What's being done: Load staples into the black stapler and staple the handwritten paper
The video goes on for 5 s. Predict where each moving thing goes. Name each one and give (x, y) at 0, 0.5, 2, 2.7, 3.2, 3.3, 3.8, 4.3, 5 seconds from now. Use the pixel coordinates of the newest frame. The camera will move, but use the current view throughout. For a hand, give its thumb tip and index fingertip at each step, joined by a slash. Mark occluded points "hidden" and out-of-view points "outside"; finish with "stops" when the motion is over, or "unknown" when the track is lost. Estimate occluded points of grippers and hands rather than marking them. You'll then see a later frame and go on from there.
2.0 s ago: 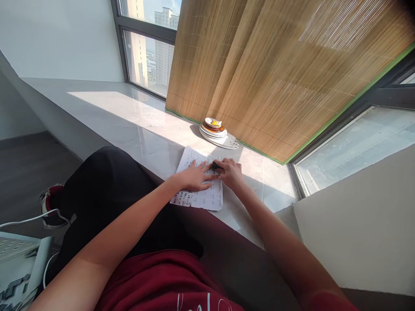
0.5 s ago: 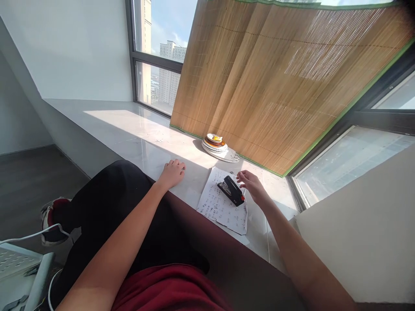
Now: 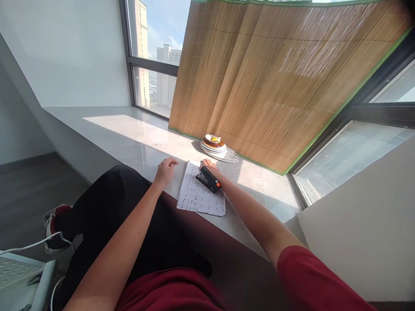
handwritten paper: (202, 191) (193, 194) (213, 198) stops
left hand: (174, 166)/(177, 166) (171, 165)/(174, 166) (190, 184)/(193, 177) (193, 187)/(194, 177) (193, 187)/(194, 177) (193, 187)/(194, 177) (190, 166)/(195, 167) (192, 172)/(197, 171) (201, 175)/(194, 171)
right hand: (202, 168)/(202, 162) (194, 171)/(192, 162) (228, 180)/(229, 192) (228, 183)/(231, 192) (215, 182)/(215, 178) (211, 186)/(212, 182) (217, 189)/(207, 184) (216, 190)/(205, 188) (212, 185)/(216, 176)

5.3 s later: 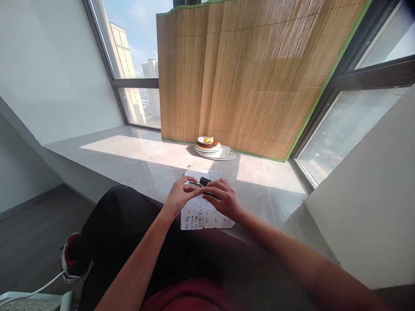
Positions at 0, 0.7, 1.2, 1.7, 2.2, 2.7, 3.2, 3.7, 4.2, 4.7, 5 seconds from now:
left hand: (204, 189)/(198, 183) (182, 168)/(185, 169) (185, 170)/(188, 171) (183, 172)/(183, 172) (193, 186)/(197, 184) (194, 186)/(197, 185) (193, 187)/(195, 185) stops
right hand: (203, 197)/(201, 191) (231, 181)/(229, 182) (233, 178)/(229, 177) (207, 190)/(206, 181) (210, 190)/(206, 182) stops

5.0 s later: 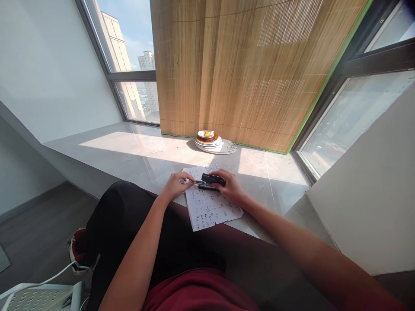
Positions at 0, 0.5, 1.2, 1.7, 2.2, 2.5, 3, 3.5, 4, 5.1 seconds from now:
black stapler: (212, 182) (212, 190) (210, 185) (180, 190) (180, 190) (180, 190) (180, 190) (180, 190) (180, 190) (217, 178)
handwritten paper: (211, 200) (211, 200) (211, 200) (211, 200) (191, 195) (193, 192) (199, 194) (204, 195) (206, 197) (192, 201)
left hand: (193, 183)/(195, 182) (200, 197)/(202, 183) (184, 175)/(191, 175) (179, 175)/(188, 175) (175, 175)/(183, 173) (176, 176)/(183, 174) (176, 176)/(183, 174) (178, 176)/(185, 176) (180, 176)/(185, 177) (193, 187)/(196, 185)
right hand: (213, 184)/(209, 176) (212, 192)/(207, 184) (210, 189)/(209, 180) (224, 171)/(226, 170) (198, 166)/(202, 164) (200, 163)/(204, 160) (208, 165)/(209, 161) (216, 164)/(219, 163) (212, 167)/(214, 162) (232, 172)/(232, 167)

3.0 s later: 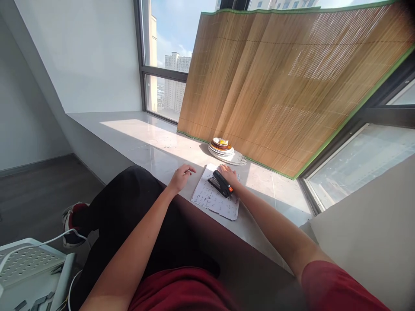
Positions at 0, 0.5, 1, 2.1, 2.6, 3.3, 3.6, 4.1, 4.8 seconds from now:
black stapler: (220, 183) (220, 183) (220, 183) (250, 181) (260, 189) (254, 187) (252, 187) (242, 186) (240, 186)
handwritten paper: (217, 194) (221, 196) (224, 198) (219, 196) (223, 198) (222, 199) (221, 199) stops
left hand: (189, 173)/(195, 173) (191, 174)/(196, 175) (192, 174)/(196, 176) (202, 188)/(205, 186) (228, 199)/(233, 193) (228, 201)/(238, 195) stops
right hand: (218, 170)/(219, 167) (225, 172)/(228, 171) (222, 173)/(223, 170) (242, 182)/(244, 178) (250, 191)/(252, 188) (245, 187)/(242, 184) (246, 187)/(241, 183) (240, 185)/(234, 180) (239, 186)/(233, 181)

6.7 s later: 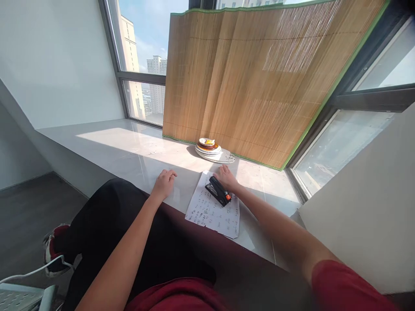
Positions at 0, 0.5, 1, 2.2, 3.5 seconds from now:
black stapler: (219, 191) (219, 191) (219, 191) (207, 185) (202, 182)
handwritten paper: (214, 206) (184, 201) (207, 200) stops
left hand: (172, 175)/(177, 176) (162, 170)/(167, 172) (185, 183)/(187, 180) (186, 186)/(190, 180) (183, 177)/(185, 170)
right hand: (215, 172)/(218, 168) (177, 171)/(178, 164) (197, 173)/(199, 165) (223, 177)/(220, 189) (211, 187)/(203, 182)

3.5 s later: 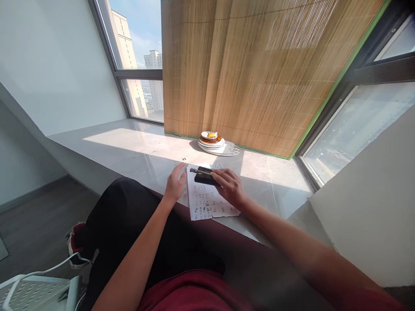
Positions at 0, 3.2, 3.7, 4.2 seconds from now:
left hand: (186, 172)/(188, 165) (192, 174)/(188, 175) (192, 174)/(187, 175) (198, 173)/(195, 171)

